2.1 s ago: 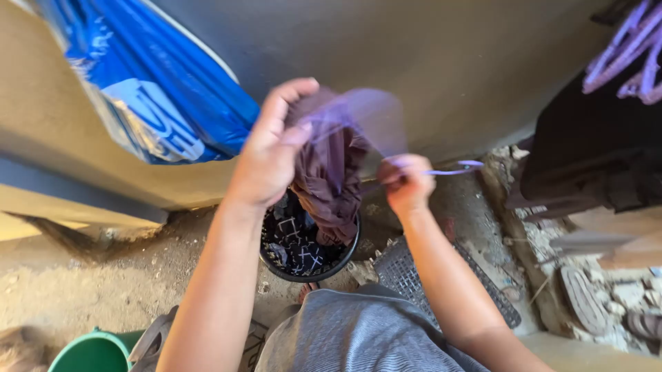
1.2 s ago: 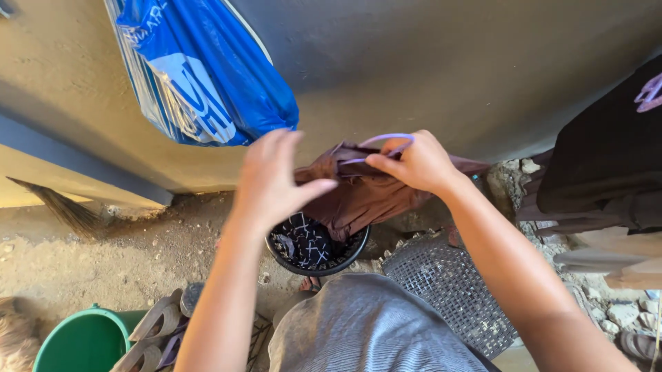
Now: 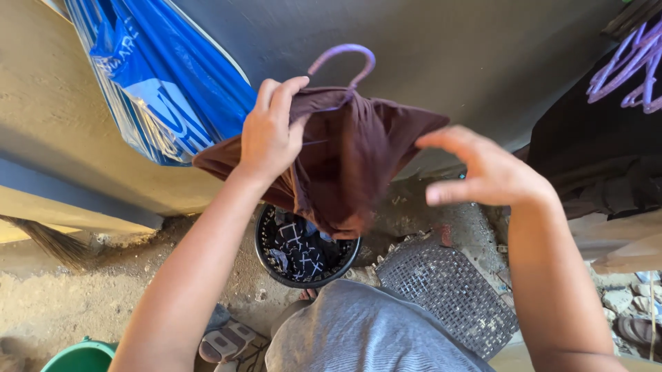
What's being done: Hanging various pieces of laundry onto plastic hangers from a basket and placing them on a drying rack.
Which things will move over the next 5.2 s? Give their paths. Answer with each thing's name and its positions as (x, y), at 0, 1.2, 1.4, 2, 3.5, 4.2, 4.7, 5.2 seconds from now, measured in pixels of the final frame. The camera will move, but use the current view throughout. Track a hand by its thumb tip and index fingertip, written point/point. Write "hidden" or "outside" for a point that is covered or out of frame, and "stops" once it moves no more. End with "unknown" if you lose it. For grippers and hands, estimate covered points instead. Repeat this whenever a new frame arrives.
brown shirt: (336, 160) (515, 298) (546, 330) (590, 239) (533, 147) stops
purple plastic hanger: (346, 98) (599, 212) (622, 232) outside hidden hidden hidden hidden
black laundry basket: (308, 243) (308, 243) (308, 243) (308, 243) (308, 243) (307, 216) stops
black garment with white line pattern: (300, 253) (300, 253) (300, 253) (300, 253) (300, 253) (300, 253) (300, 253) (275, 227)
bunch of purple hangers: (629, 67) (629, 67) (651, 42) (651, 43) hidden hidden hidden hidden
left hand: (306, 117)/(305, 81) (599, 170)/(614, 141) (611, 155)/outside (603, 150)/(599, 145) (308, 246)/(304, 224) (271, 269)/(263, 257) (275, 266)/(267, 256) (274, 261)/(262, 249)
right hand: (429, 207)/(417, 148) outside outside outside (373, 230)/(378, 229) (324, 258)/(328, 253) (291, 255)/(317, 242) (309, 258)/(309, 245)

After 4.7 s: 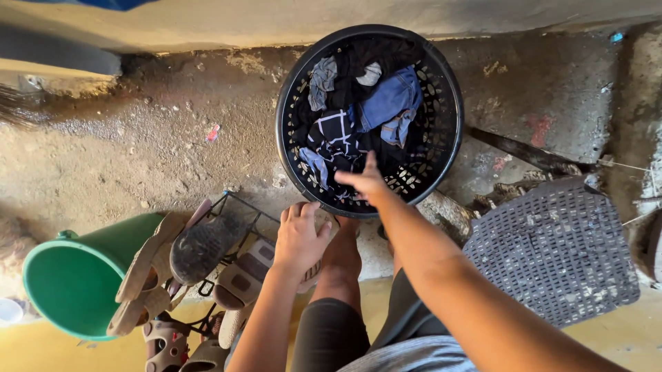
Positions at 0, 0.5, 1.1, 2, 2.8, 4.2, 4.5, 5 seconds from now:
black tank top: (372, 57) (372, 57) (372, 85) (432, 205) (495, 278) (509, 274) (521, 287) (511, 271)
black garment with white line pattern: (336, 139) (338, 175) (347, 165) stops
left hand: (328, 225)/(315, 202) (326, 212)/(307, 185) (327, 217)/(309, 191) (430, 257)/(417, 229) unknown
right hand: (339, 176)/(373, 153) (372, 201)/(371, 176) (356, 135)/(357, 130) (515, 271)/(522, 238) (594, 363)/(582, 334) outside/(623, 296) outside/(658, 322) (632, 312)/outside

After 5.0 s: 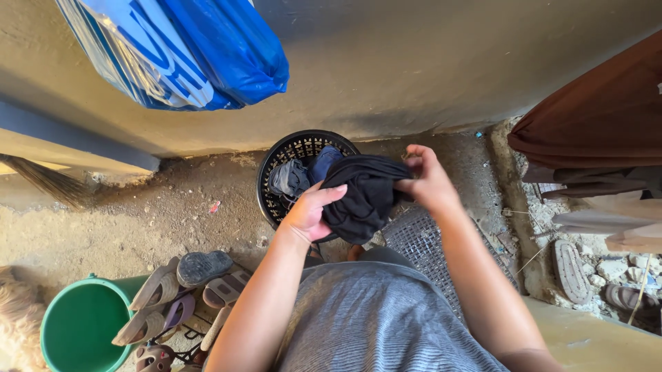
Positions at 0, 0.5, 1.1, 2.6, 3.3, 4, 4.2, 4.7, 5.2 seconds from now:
black tank top: (364, 194) (355, 199) (349, 187) (351, 197) (335, 184) (333, 176) (343, 183) (343, 180) (370, 170)
left hand: (344, 187)/(360, 175) (343, 212)/(355, 183) (289, 195)/(279, 191) (316, 183)/(284, 177) (316, 169)/(321, 155) (311, 184)/(304, 141) (275, 172)/(272, 140) (244, 147)/(266, 153) (349, 128)/(369, 95)
right hand: (395, 184)/(401, 158) (357, 201)/(343, 212) (419, 177)/(408, 165) (379, 178)/(367, 170) (362, 198)/(360, 193) (373, 175)/(366, 168) (417, 150)/(404, 152) (445, 150)/(434, 146) (462, 162)/(464, 161)

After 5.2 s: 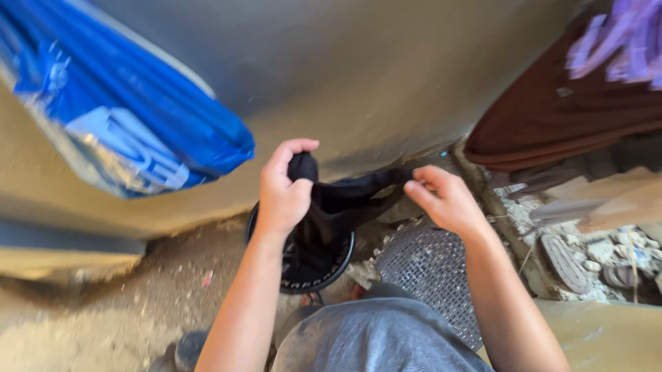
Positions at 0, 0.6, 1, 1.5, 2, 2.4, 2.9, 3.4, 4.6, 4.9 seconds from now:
black tank top: (336, 207) (423, 202) (434, 204) (424, 201) (405, 203) (383, 192) (363, 196) (363, 184) (363, 201) (370, 209)
purple plastic hanger: hidden hidden outside outside (551, 207) (491, 226) (511, 193) (427, 172) (401, 173) (387, 176)
left hand: (305, 177)/(314, 146) (448, 137)/(475, 111) (457, 141)/(484, 115) (447, 135)/(472, 110) (428, 126)/(440, 93) (394, 126)/(394, 91) (366, 132)/(351, 108) (316, 137)/(315, 117) (325, 187)/(302, 138) (351, 172)/(339, 176)
right hand: (415, 179)/(418, 177) outside (657, 90)/(644, 96) outside/(661, 169) (552, 226)/(527, 240) (493, 245)/(495, 239) (530, 195)/(507, 215) (457, 170)/(451, 184) (407, 160)/(416, 177) (396, 161)/(402, 170)

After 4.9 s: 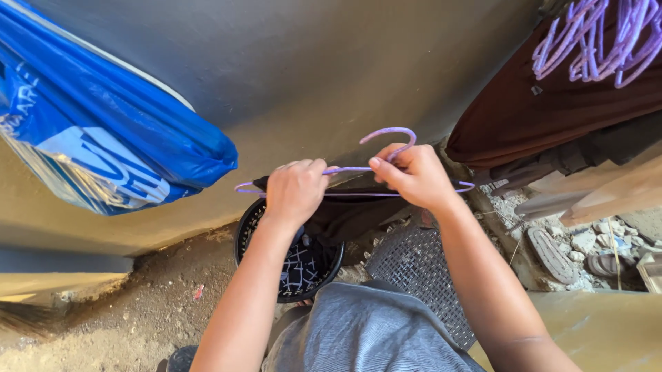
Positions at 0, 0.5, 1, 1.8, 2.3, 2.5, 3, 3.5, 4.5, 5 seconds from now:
black tank top: (352, 210) (334, 212) (403, 206) (630, 287) outside outside outside outside outside outside
purple plastic hanger: (367, 176) (351, 163) (471, 127) outside outside outside outside hidden outside outside
bunch of purple hangers: (598, 41) (598, 41) (598, 41) (598, 41) (598, 41) (598, 41) outside outside outside outside
left hand: (331, 173)/(319, 178) (308, 162)/(292, 168) (393, 97)/(375, 99) outside/(658, 67) (643, 34)/(649, 42) (630, 96)/(623, 61) (513, 132)/(547, 94) (522, 105)/(536, 89) (484, 85)/(504, 66) (499, 58)/(506, 55)
right hand: (375, 160)/(381, 170) (429, 162)/(430, 167) (541, 213)/(531, 188) outside unknown

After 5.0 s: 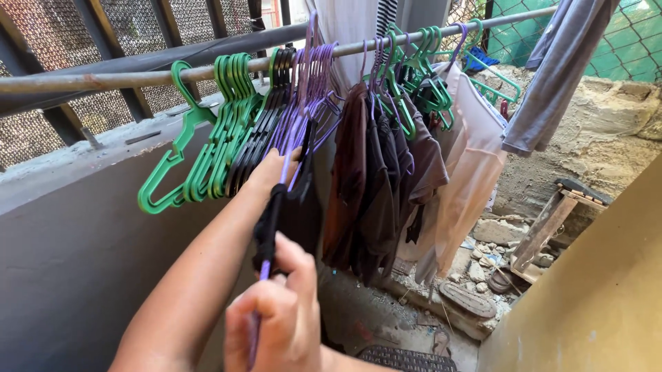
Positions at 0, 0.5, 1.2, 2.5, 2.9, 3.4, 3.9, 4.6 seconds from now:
black tank top: (295, 212) (326, 231) (339, 218) (365, 167) (399, 167) (404, 176) (422, 191) (422, 191)
purple plastic hanger: (293, 134) (315, 99) (335, 88) (371, 70) (402, 54) (386, 70) (341, 101) hidden
bunch of purple hangers: (308, 109) (291, 114) (294, 107) (301, 136) (300, 139) (298, 140) (284, 155) hidden
bunch of dark clothes on hangers: (398, 170) (398, 170) (398, 170) (412, 133) (446, 134) (435, 149) (389, 161) hidden
left hand: (293, 172)/(297, 167) (273, 205)/(276, 191) (287, 206)/(287, 192) (312, 74)/(293, 28) (310, 77)/(294, 37) (313, 90)/(304, 43) (216, 192)/(214, 190) outside
right hand: (235, 300)/(253, 289) (371, 193)/(370, 184) (358, 147)/(351, 133) (361, 51)/(357, 21) (399, 43)/(394, 13) (397, 69)/(408, 29) (325, 232)/(327, 232) outside

